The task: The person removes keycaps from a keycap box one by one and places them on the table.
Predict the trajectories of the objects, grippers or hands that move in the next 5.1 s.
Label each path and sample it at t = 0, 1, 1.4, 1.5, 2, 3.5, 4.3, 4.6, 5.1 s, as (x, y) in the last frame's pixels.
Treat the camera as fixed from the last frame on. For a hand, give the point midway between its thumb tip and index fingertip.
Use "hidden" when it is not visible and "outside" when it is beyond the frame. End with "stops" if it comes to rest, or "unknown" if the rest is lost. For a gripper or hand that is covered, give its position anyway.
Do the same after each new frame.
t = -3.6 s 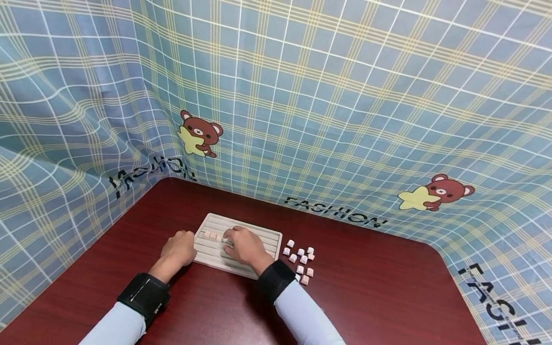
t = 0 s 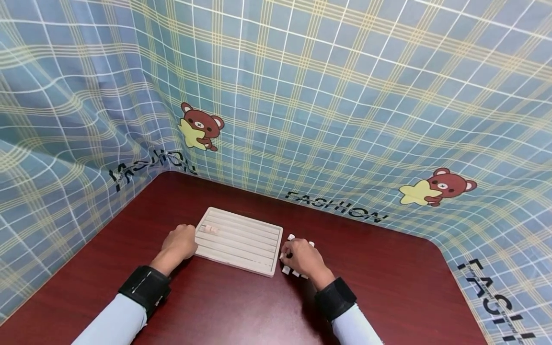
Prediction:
pale pink keycap: (215, 230) (215, 230) (215, 230) (215, 230) (214, 231) (229, 236) (281, 250) (290, 256) (292, 260)
right hand: (283, 258) (258, 238) (231, 233) (226, 233) (216, 233) (228, 235) (281, 253) (292, 259) (295, 263)

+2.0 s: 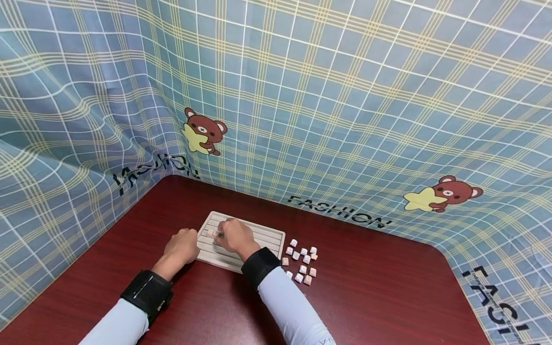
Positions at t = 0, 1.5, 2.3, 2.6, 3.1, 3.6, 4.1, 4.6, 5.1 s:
pale pink keycap: (216, 235) (231, 240) (283, 256) (292, 262) (294, 266) stops
right hand: (218, 238) (230, 239) (283, 258) (294, 264) (297, 269) (297, 267) (264, 247) (228, 237) (210, 231)

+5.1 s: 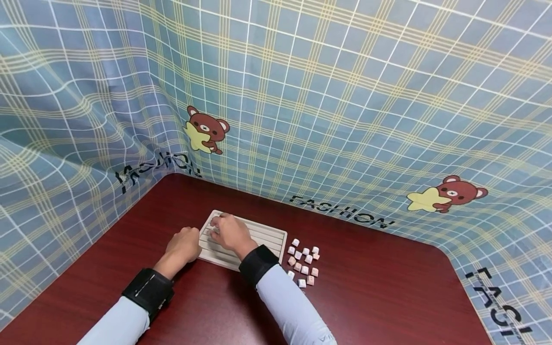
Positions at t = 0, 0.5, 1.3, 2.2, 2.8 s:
pale peach keycap: (211, 231) (210, 232) (213, 230) (289, 260) hidden
right hand: (212, 230) (210, 233) (211, 233) (285, 262) unknown

